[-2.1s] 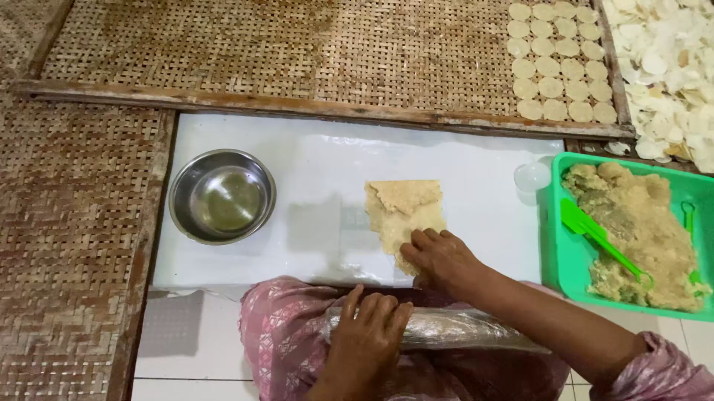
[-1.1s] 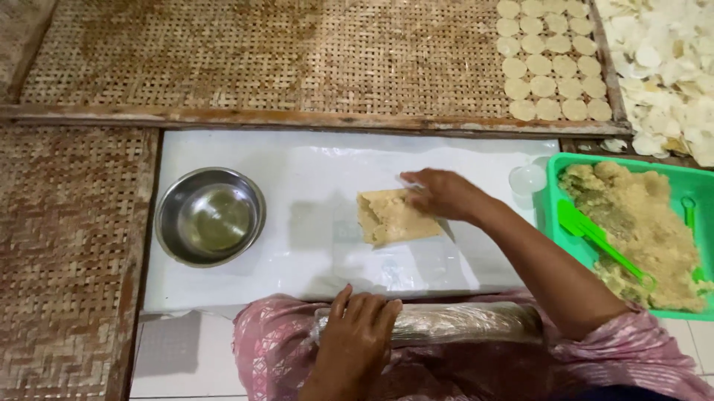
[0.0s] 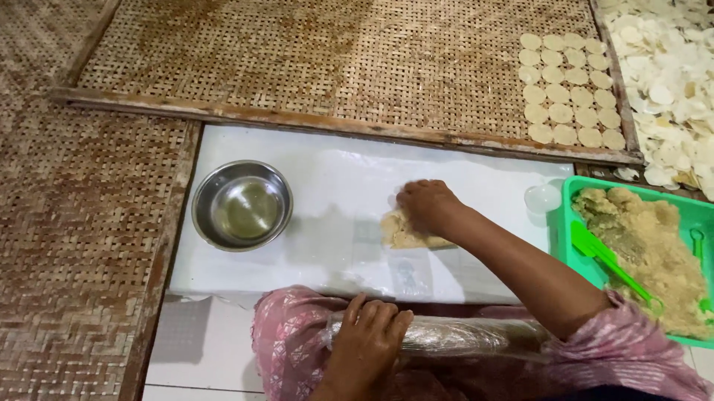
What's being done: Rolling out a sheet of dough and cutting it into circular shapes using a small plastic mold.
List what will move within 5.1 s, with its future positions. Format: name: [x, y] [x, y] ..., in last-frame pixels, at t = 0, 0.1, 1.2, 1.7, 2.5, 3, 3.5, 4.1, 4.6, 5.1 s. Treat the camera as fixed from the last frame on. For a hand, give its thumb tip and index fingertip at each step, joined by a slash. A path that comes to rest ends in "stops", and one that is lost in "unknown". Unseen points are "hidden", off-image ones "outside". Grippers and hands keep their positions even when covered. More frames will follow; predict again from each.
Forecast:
plastic-wrapped rolling pin: [437, 335] [437, 336] [436, 338] [417, 244] [418, 194] [412, 224] [416, 245] [410, 247] [411, 224] [416, 236]
left hand: [398, 343]/[407, 313] [402, 357]/[408, 312] [392, 349]/[405, 315] [386, 259]/[390, 221] [388, 163]/[380, 134] [390, 223]/[373, 200] [375, 259]/[379, 229] [394, 250]/[380, 213] [377, 198]/[369, 171] [379, 201]/[367, 169]
right hand: [409, 220]/[406, 203] [419, 222]/[415, 211] [479, 266]/[464, 233] [446, 266]/[444, 232] [437, 167]/[436, 159] [435, 217]/[438, 188] [457, 269]/[455, 231] [430, 252]/[435, 219] [429, 199]/[428, 181] [431, 204]/[430, 185]

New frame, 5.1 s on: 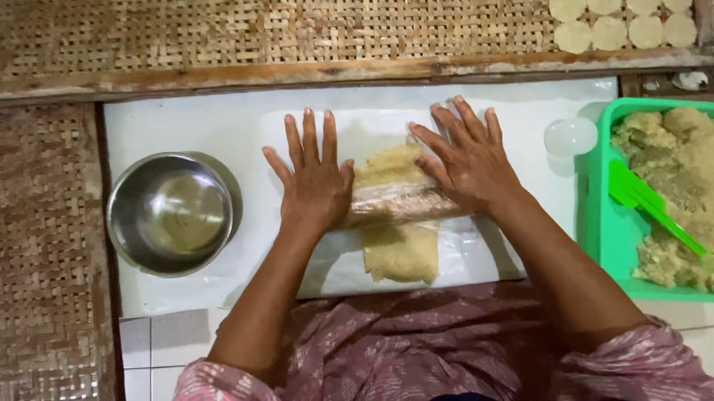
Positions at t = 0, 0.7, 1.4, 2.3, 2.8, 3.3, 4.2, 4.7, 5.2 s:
plastic-wrapped rolling pin: [399, 205] [389, 205] [390, 229] [377, 137] [380, 129] [393, 210] [390, 217] [392, 217] [401, 218]
sheet of yellow dough: [397, 216] [397, 216] [397, 216] [397, 216] [397, 216] [397, 216] [397, 189] [392, 204] [390, 197]
left hand: [347, 161]/[325, 114] [345, 186]/[327, 148] [353, 257]/[346, 211] [340, 105]/[324, 54] [332, 91]/[306, 32] [368, 221]/[340, 183] [366, 233]/[348, 197] [363, 236]/[346, 199] [360, 240]/[358, 205]
right hand: [418, 159]/[417, 127] [414, 179]/[414, 145] [420, 249]/[419, 201] [403, 96]/[395, 57] [402, 75]/[404, 43] [418, 217]/[435, 164] [401, 127]/[393, 120] [430, 168]/[416, 157] [448, 232]/[428, 189]

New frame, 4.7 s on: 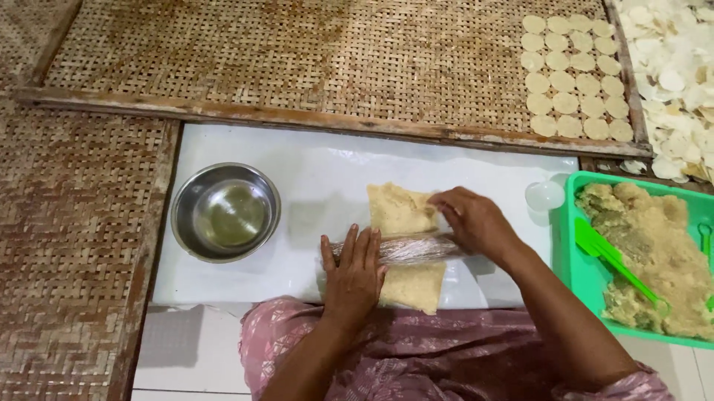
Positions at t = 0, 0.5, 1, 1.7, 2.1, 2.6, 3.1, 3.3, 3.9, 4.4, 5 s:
plastic-wrapped rolling pin: [411, 248] [416, 254] [411, 207] [413, 166] [410, 188] [408, 208] [408, 224] [408, 244] [404, 253] [407, 207] [408, 274]
left hand: [385, 264]/[376, 230] [379, 274]/[382, 239] [390, 223]/[382, 181] [385, 138]/[379, 103] [385, 175]/[369, 148] [386, 217]/[365, 182] [361, 233]/[364, 205] [359, 249]/[359, 230] [384, 255]/[367, 211] [368, 170]/[367, 136] [368, 272]/[370, 258]
right hand: [443, 211]/[432, 203] [454, 268]/[438, 231] [432, 214]/[433, 175] [434, 137]/[432, 114] [430, 173]/[434, 144] [429, 208]/[446, 170] [442, 238]/[443, 204] [456, 268]/[450, 228] [432, 244]/[433, 213] [428, 173]/[432, 158] [438, 289]/[436, 251]

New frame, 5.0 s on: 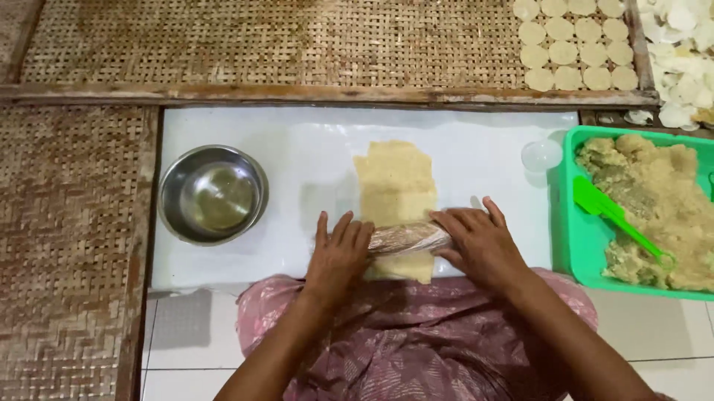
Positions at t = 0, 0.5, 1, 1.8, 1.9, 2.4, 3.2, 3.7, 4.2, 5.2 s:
plastic-wrapped rolling pin: [406, 238] [394, 187] [389, 163] [392, 143] [392, 141] [395, 158] [403, 256] [398, 229] [399, 205] [397, 263]
left hand: [366, 240]/[366, 226] [376, 202]/[360, 158] [363, 145]/[352, 112] [358, 111]/[347, 79] [356, 104]/[346, 72] [365, 139]/[352, 103] [365, 272]/[361, 237] [385, 241]/[364, 195] [374, 185]/[364, 155] [365, 271]/[365, 249]
right hand: [438, 252]/[434, 213] [409, 191]/[424, 146] [408, 138]/[405, 112] [405, 98]/[408, 76] [405, 93]/[410, 73] [413, 124]/[414, 101] [442, 274]/[433, 233] [418, 243]/[423, 196] [412, 190]/[416, 164] [426, 282]/[420, 244]

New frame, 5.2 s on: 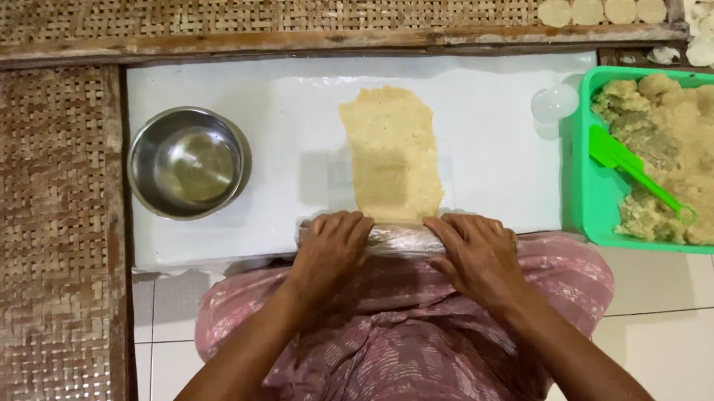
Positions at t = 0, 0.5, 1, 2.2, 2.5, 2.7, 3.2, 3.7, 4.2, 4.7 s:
plastic-wrapped rolling pin: [402, 238] [403, 223] [401, 190] [395, 231] [397, 211] [394, 202] [391, 176] [395, 191] [388, 218] [386, 207]
left hand: [367, 245]/[367, 222] [393, 236]/[377, 187] [379, 175]/[368, 135] [351, 236]/[356, 217] [379, 216]/[361, 168] [375, 193]/[368, 150] [364, 153]/[362, 110] [355, 157]/[344, 108] [355, 203]/[339, 160] [362, 210]/[332, 165]
right hand: [433, 259]/[428, 219] [415, 226]/[418, 183] [422, 166]/[414, 139] [426, 242]/[421, 209] [411, 208]/[416, 162] [413, 186]/[408, 150] [412, 151]/[413, 123] [416, 147]/[418, 123] [406, 198]/[410, 159] [418, 195]/[432, 150]

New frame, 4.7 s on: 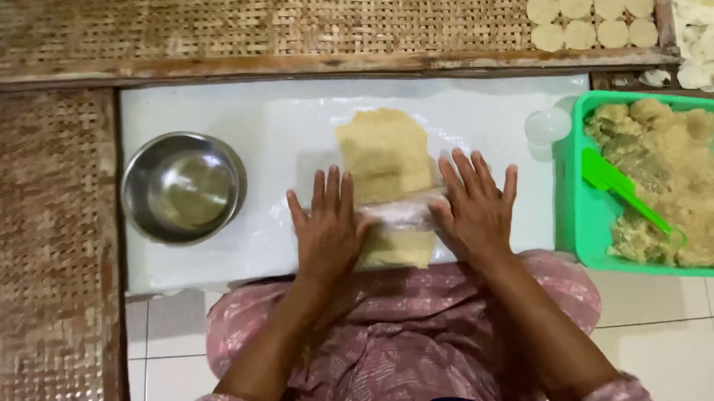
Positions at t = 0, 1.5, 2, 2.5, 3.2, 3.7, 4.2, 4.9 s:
plastic-wrapped rolling pin: [399, 213] [400, 222] [391, 193] [391, 160] [392, 148] [392, 133] [389, 124] [394, 197]
left hand: [375, 217]/[347, 174] [372, 237]/[348, 201] [366, 217]/[340, 182] [363, 149]/[346, 105] [357, 124]/[337, 84] [352, 99]/[334, 57] [351, 89]/[334, 40] [338, 213]/[347, 185]
right hand: [430, 201]/[441, 160] [427, 231]/[436, 190] [420, 205]/[425, 165] [420, 132]/[417, 100] [418, 108]/[420, 76] [414, 80]/[417, 51] [411, 73]/[415, 42] [434, 209]/[430, 171]

